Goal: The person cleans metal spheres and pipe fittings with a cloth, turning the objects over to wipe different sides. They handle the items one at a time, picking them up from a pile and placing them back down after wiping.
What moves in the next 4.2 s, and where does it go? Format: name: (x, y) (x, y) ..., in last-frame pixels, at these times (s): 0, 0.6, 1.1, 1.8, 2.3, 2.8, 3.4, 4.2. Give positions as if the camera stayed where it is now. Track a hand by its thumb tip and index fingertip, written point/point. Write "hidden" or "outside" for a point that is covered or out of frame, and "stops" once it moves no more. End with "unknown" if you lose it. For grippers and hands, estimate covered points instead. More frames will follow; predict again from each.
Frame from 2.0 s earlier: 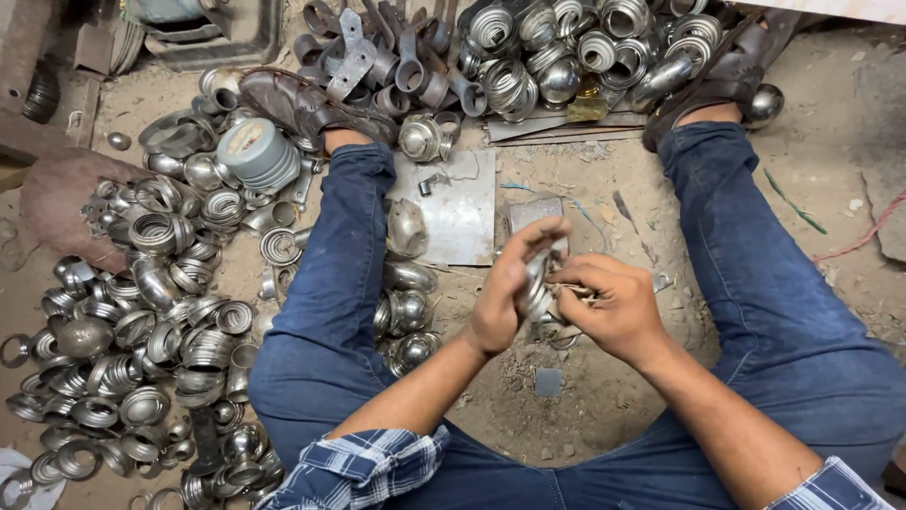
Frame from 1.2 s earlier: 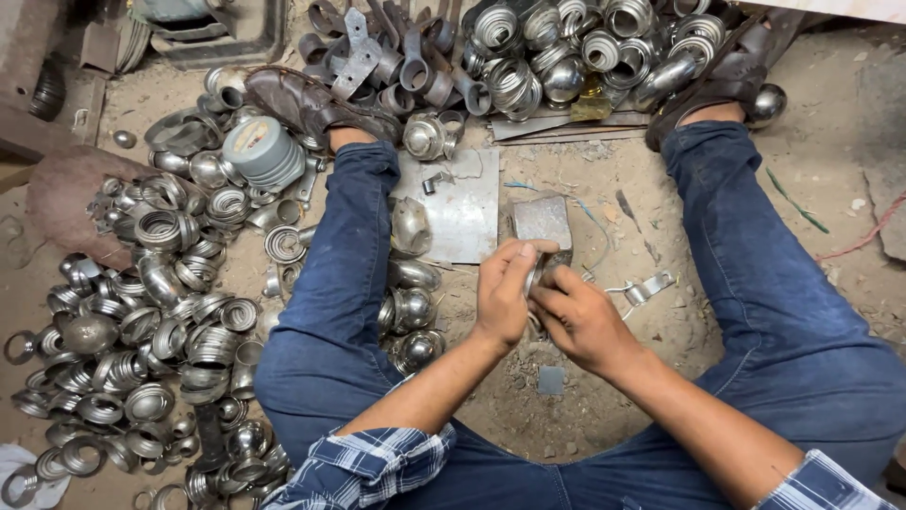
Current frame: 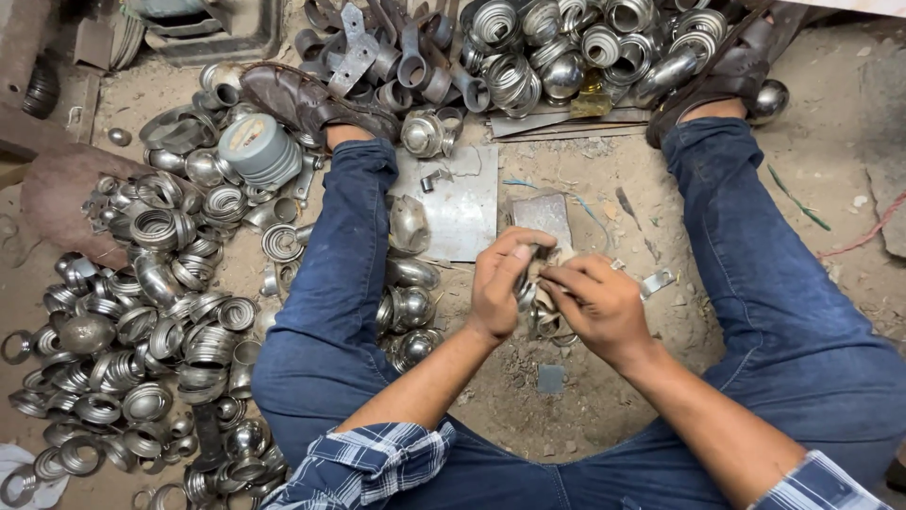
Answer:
beige cloth rag: (549, 286) (548, 298) (532, 361) (643, 167) (591, 281) (564, 281) (577, 275) (532, 287)
small round steel fitting: (531, 278) (538, 280) (506, 277) (500, 258) (515, 262) (506, 259) (496, 262) (496, 262)
left hand: (520, 253)/(547, 247) (529, 270)/(551, 260) (506, 248)/(522, 241) (522, 251)/(510, 232) (532, 266)/(522, 255) (518, 265)/(508, 255) (565, 276)/(553, 264) (504, 224)/(513, 231)
right hand: (550, 286)/(548, 269) (552, 306)/(533, 291) (550, 320)/(546, 332) (645, 107)/(659, 88) (603, 252)/(588, 238) (597, 279)/(599, 228) (614, 248)/(603, 230) (560, 314)/(538, 282)

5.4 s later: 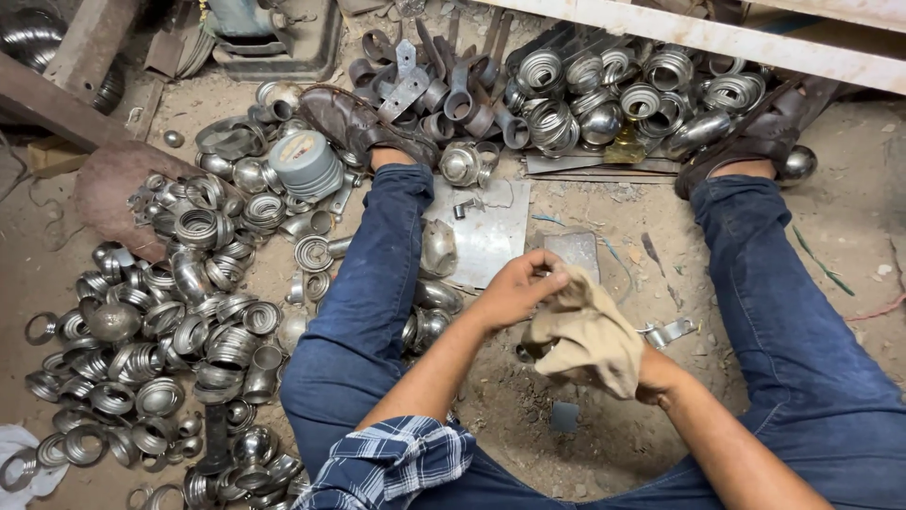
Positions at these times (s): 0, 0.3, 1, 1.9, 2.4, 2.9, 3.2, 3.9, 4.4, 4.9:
beige cloth rag: (587, 337) (615, 314) (649, 298) (664, 298) (666, 293) (662, 305) (674, 300) (627, 325) (615, 315) (616, 303)
steel elbow pipe fitting: (437, 296) hidden hidden (513, 265) (554, 257) (657, 294) (666, 299) (614, 305) (601, 336) (602, 331)
left hand: (563, 271)/(565, 273) (481, 282)/(469, 269) (448, 294)/(444, 286) (525, 271)/(498, 257) (559, 281)/(526, 242) (627, 359)/(623, 288) (623, 369)/(625, 308) (606, 325)/(580, 269) (599, 365)/(584, 272) (584, 343)/(576, 250)
right hand: (597, 332)/(574, 324) (594, 323)/(572, 314) (698, 347)/(672, 328) (661, 295)/(639, 269) (669, 297)/(652, 267) (654, 290)/(641, 272) (668, 289)/(651, 274) (631, 302)/(613, 286) (610, 324)/(607, 304) (619, 303)/(614, 299)

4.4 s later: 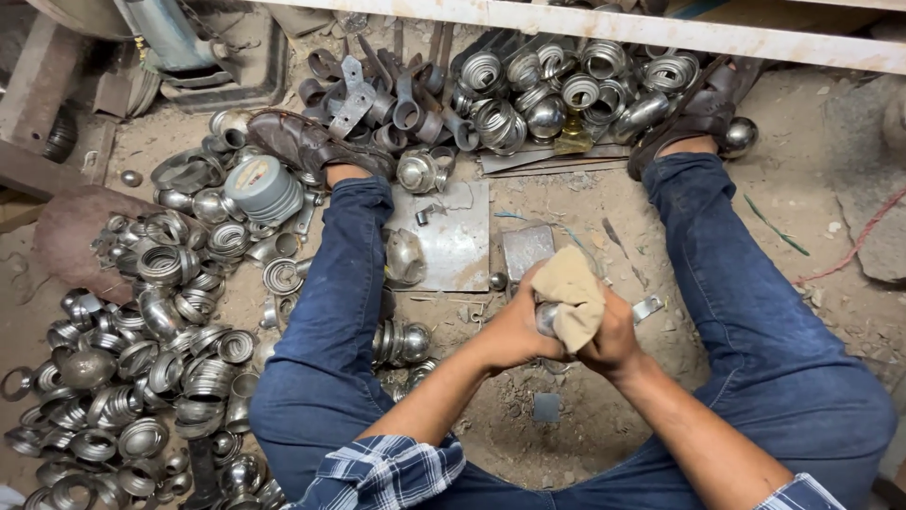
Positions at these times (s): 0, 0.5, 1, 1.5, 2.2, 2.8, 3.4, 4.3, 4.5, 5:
beige cloth rag: (571, 295) (577, 284) (591, 320) (597, 292) (578, 336) (558, 296) (596, 296) (599, 286) (595, 289) (609, 292)
steel elbow pipe fitting: (549, 315) (555, 311) (560, 308) (541, 275) (559, 323) (542, 296) (562, 295) (575, 306) (574, 306) (557, 296)
left hand: (563, 345)/(542, 258) (550, 326)/(528, 237) (531, 307)/(558, 252) (565, 311)/(511, 241) (555, 307)/(566, 269) (528, 268)/(540, 249) (593, 332)/(546, 249) (594, 338)/(569, 268) (589, 336)/(570, 273) (571, 321)/(570, 266)
right hand: (566, 304)/(562, 285) (579, 284)/(575, 281) (566, 294)/(553, 306) (580, 285)/(572, 278) (555, 306)/(532, 303) (542, 321)/(542, 289) (577, 288)/(561, 276) (587, 284)/(578, 273) (581, 283)/(572, 271) (596, 271)/(571, 267)

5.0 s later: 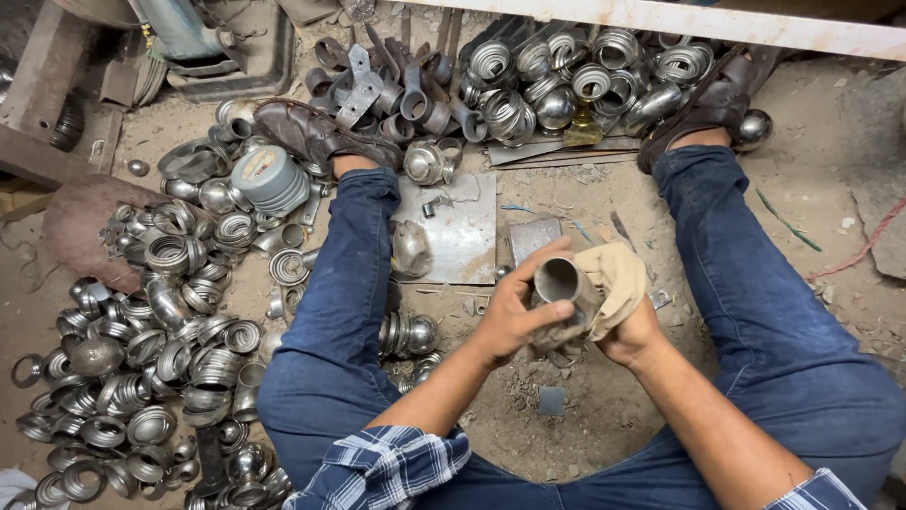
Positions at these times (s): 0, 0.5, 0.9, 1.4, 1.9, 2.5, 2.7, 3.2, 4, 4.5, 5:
beige cloth rag: (614, 286) (561, 267) (576, 261) (574, 292) (635, 259) (596, 285) (597, 285) (573, 284) (609, 277) (606, 273) (613, 279)
steel elbow pipe fitting: (562, 290) (534, 267) (544, 275) (543, 279) (537, 257) (556, 285) (575, 305) (539, 269) (550, 256) (555, 277) (552, 269)
left hand: (577, 316)/(576, 261) (554, 279)/(545, 251) (565, 289)/(542, 256) (561, 290)/(536, 264) (528, 266)/(510, 224) (574, 309)/(555, 253) (581, 332)/(571, 268) (554, 289)/(537, 248) (540, 273)/(514, 223) (560, 294)/(554, 248) (549, 296)/(539, 249)
right hand: (602, 266)/(576, 261) (563, 304)/(556, 254) (551, 311)/(561, 268) (542, 313)/(562, 300) (630, 270)/(624, 249) (577, 310)/(568, 289) (579, 292)/(566, 287) (578, 289)/(561, 275) (591, 286)/(576, 257) (605, 269)/(596, 254) (591, 278)/(583, 251)

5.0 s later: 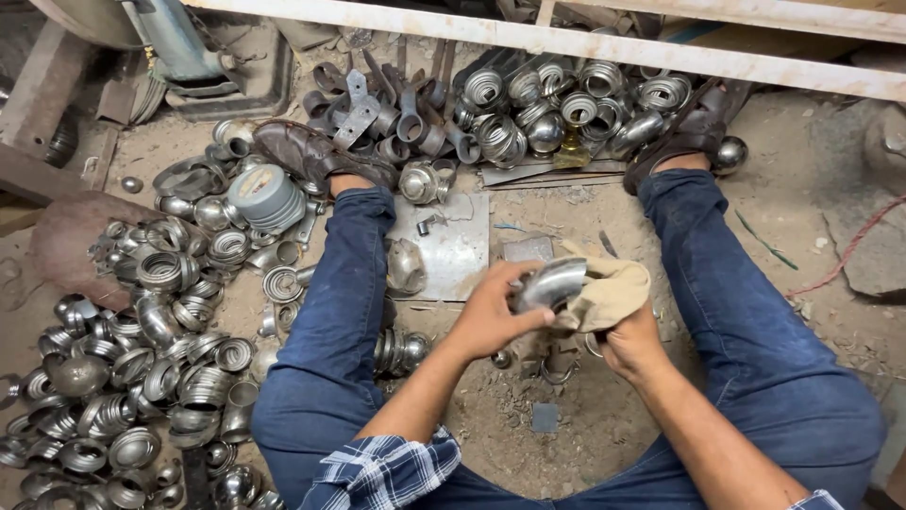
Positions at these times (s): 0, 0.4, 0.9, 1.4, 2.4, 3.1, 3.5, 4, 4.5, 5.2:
beige cloth rag: (609, 293) (602, 298) (542, 371) (559, 355) (542, 366) (545, 323) (541, 325) (545, 348) (547, 330) (564, 308)
steel elbow pipe fitting: (551, 283) (529, 289) (541, 309) (527, 304) (526, 313) (509, 281) (523, 272) (537, 286) (531, 282) (505, 266)
left hand: (547, 309)/(538, 264) (531, 319)/(537, 268) (523, 325)/(546, 295) (524, 307)/(535, 278) (515, 313)/(541, 288) (491, 254)/(519, 263) (524, 265)/(515, 244) (554, 314)/(548, 262) (560, 306)/(548, 259) (501, 256)/(506, 245)
right hand: (587, 292)/(579, 267) (594, 303)/(590, 283) (534, 365)/(527, 348) (559, 357)/(538, 318) (545, 365)/(528, 344) (561, 337)/(550, 309) (530, 350)/(523, 323) (585, 340)/(543, 321) (554, 331)/(553, 323) (558, 322)/(559, 303)

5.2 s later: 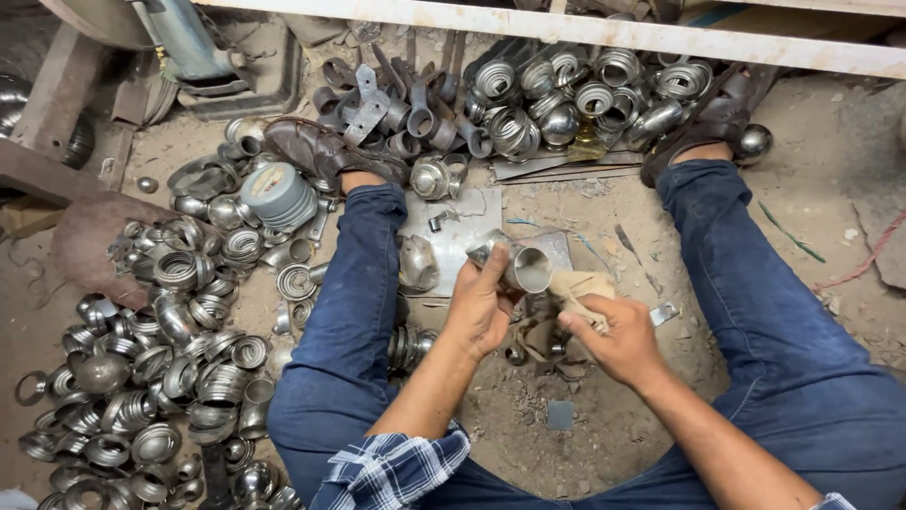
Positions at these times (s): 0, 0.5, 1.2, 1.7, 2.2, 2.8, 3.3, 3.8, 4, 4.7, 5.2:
beige cloth rag: (571, 305) (568, 299) (553, 340) (553, 307) (552, 328) (553, 322) (586, 312) (563, 317) (550, 357) (560, 319) (598, 295)
steel elbow pipe fitting: (510, 262) (511, 275) (505, 275) (516, 280) (522, 287) (523, 288) (496, 277) (534, 295) (514, 287) (524, 278) (534, 276)
left hand: (506, 252)/(510, 241) (499, 247)/(522, 258) (521, 256)/(515, 261) (516, 253)/(523, 263) (544, 276)/(525, 274) (544, 273)/(527, 271) (484, 253)/(503, 253) (546, 274)/(544, 280) (528, 269)/(524, 270) (538, 265)/(527, 259) (564, 297)/(542, 248)
right hand: (564, 319)/(566, 300) (592, 295)/(579, 281) (572, 340)/(552, 322) (561, 322)/(563, 298) (549, 349)/(550, 347) (557, 348)/(549, 337) (615, 300)/(582, 289) (561, 345)/(555, 328) (550, 355)/(538, 354) (564, 339)/(565, 339) (616, 295)/(600, 276)

